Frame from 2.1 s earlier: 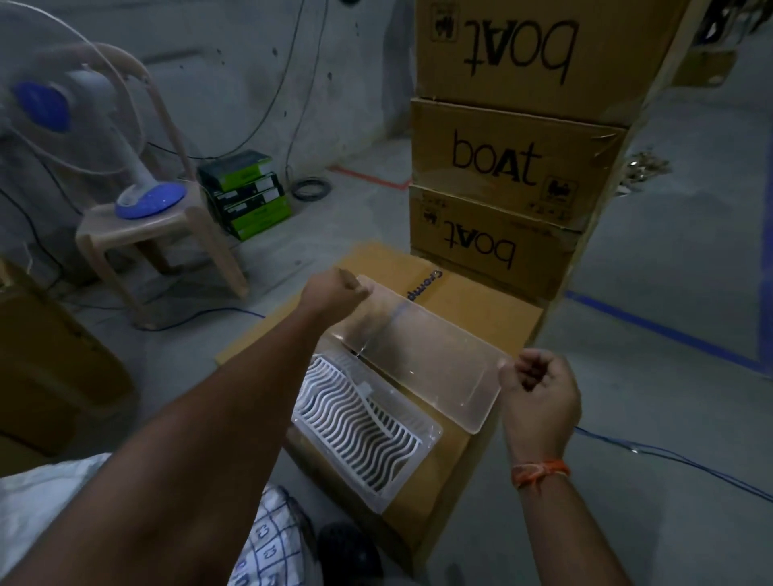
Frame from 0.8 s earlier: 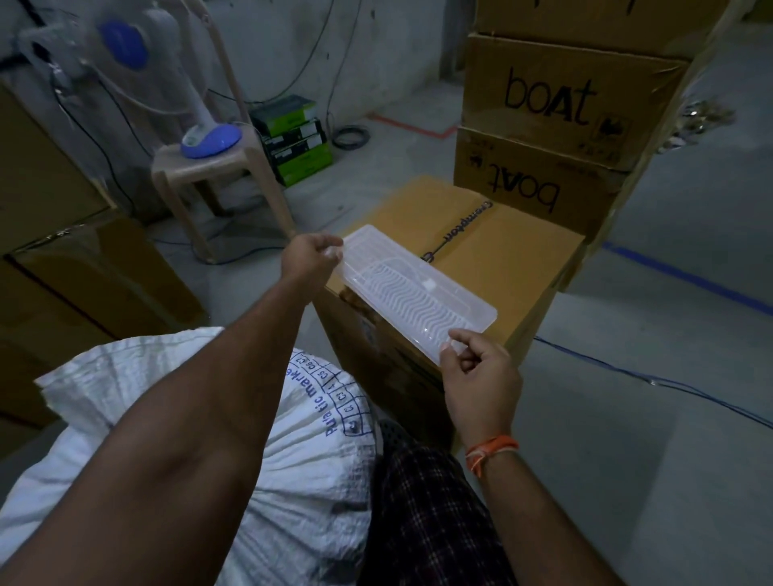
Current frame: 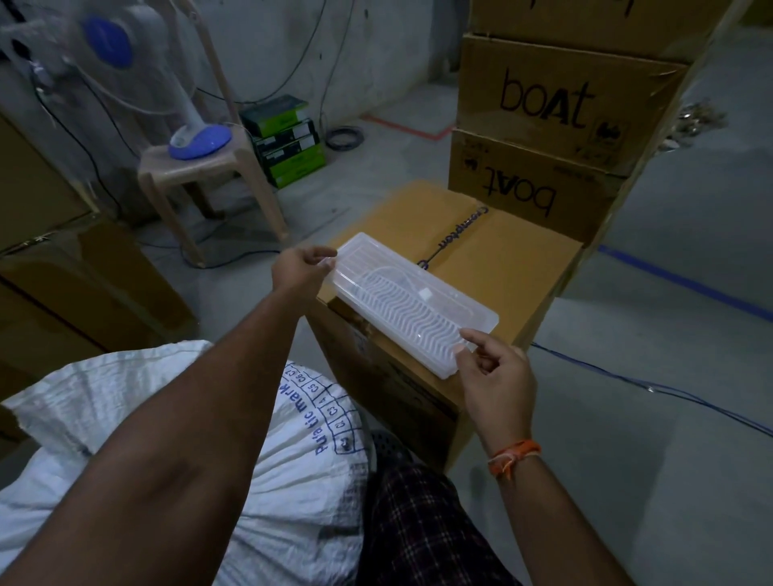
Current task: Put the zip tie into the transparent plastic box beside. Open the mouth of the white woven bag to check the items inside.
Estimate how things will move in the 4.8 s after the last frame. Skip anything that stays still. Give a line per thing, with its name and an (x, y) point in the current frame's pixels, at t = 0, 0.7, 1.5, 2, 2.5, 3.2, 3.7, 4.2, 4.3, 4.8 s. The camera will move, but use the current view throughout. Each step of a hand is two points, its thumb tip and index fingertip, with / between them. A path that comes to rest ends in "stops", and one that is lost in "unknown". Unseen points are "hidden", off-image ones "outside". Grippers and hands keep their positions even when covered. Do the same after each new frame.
white woven bag: (263, 477) (263, 477) (263, 477) (195, 520) (190, 500) (204, 546) (191, 553) (198, 549) (197, 551) (194, 555)
left hand: (331, 261)/(333, 255) (352, 243)/(361, 237) (334, 273)/(327, 257) (153, 488)/(149, 470) (128, 462)/(111, 440) outside/(56, 575) outside outside outside outside
right hand: (465, 347)/(464, 329) (480, 316)/(479, 308) (446, 331)/(461, 315) (270, 472)/(257, 455) (122, 471)/(125, 437) (165, 530)/(154, 488) outside outside outside outside

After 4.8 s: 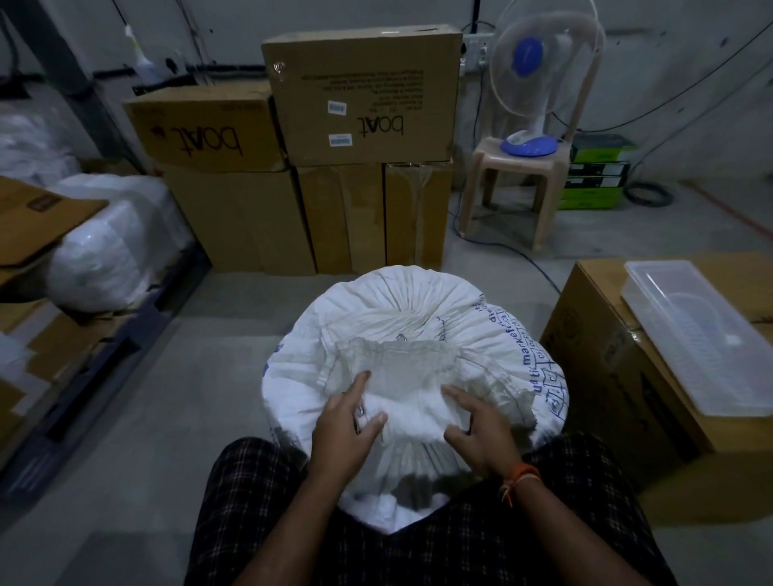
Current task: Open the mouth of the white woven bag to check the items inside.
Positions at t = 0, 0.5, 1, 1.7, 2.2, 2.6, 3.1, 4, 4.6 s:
left hand: (384, 413)/(369, 368) (380, 450)/(366, 413) (380, 429)/(366, 408) (382, 429)/(369, 401) (380, 424)/(369, 409) (341, 426)/(327, 434) (354, 444)/(342, 424) (349, 464)/(330, 414) (312, 391)/(298, 351)
right hand: (448, 433)/(442, 394) (450, 454)/(445, 422) (433, 436)/(438, 399) (440, 335)/(435, 365) (460, 376)/(449, 400) (430, 440)/(432, 459) (426, 463)/(428, 489) (418, 360)/(404, 346) (523, 346)/(538, 325)

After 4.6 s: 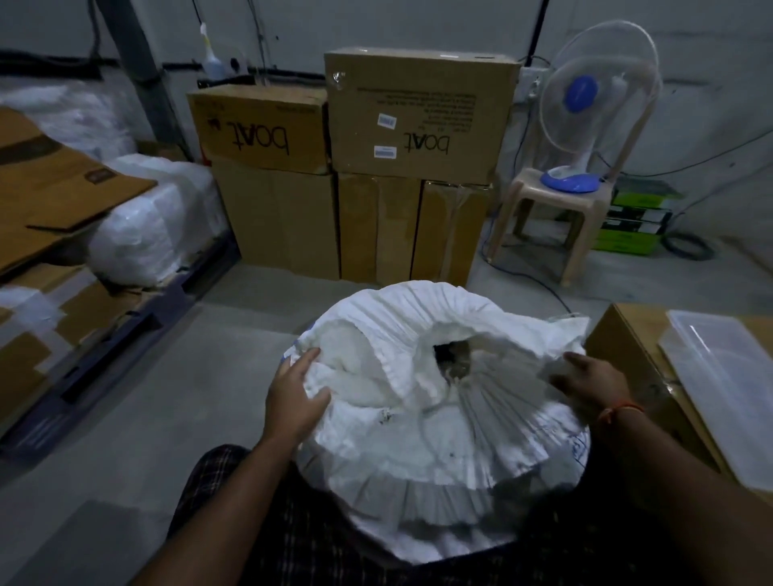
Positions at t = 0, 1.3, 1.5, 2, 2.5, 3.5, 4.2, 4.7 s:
white woven bag: (437, 413) (433, 383) (442, 392) (433, 394) (430, 403) (429, 411) (442, 371) (440, 367)
left hand: (328, 394)/(319, 351) (314, 383)/(295, 360) (337, 372)/(322, 344) (397, 490)/(410, 420) (405, 471)/(422, 459) (422, 526)/(434, 489) (404, 304)/(421, 293) (407, 297)/(417, 289)
right hand: (549, 382)/(567, 362) (493, 318)/(493, 301) (507, 321)/(509, 301) (483, 446)/(476, 411) (471, 478)/(467, 485) (490, 513)/(482, 511) (502, 310)/(489, 295) (488, 308)/(506, 309)

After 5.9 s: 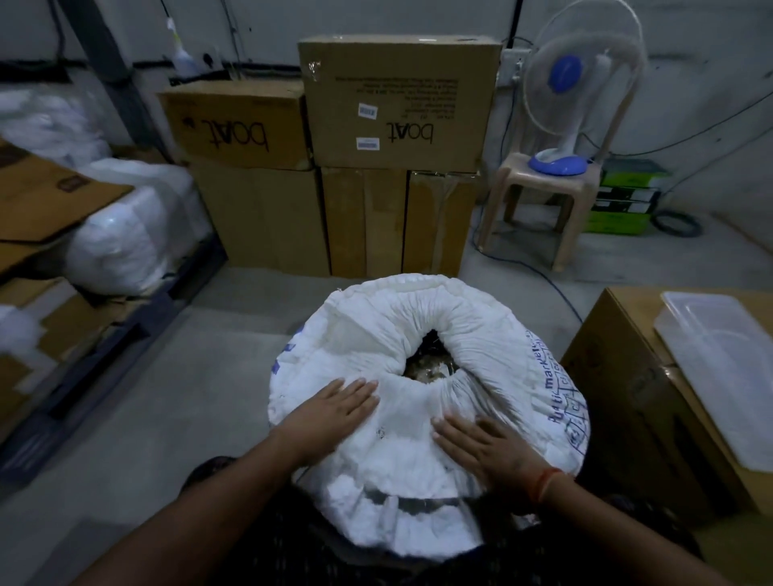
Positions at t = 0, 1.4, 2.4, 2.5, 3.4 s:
left hand: (325, 436)/(370, 393) (356, 371)/(350, 363) (361, 355)/(366, 328) (398, 390)/(406, 360) (433, 530)/(445, 489)
right hand: (478, 479)/(446, 441) (502, 375)/(509, 364) (500, 383)/(497, 357) (479, 447)/(467, 399) (514, 502)/(496, 478)

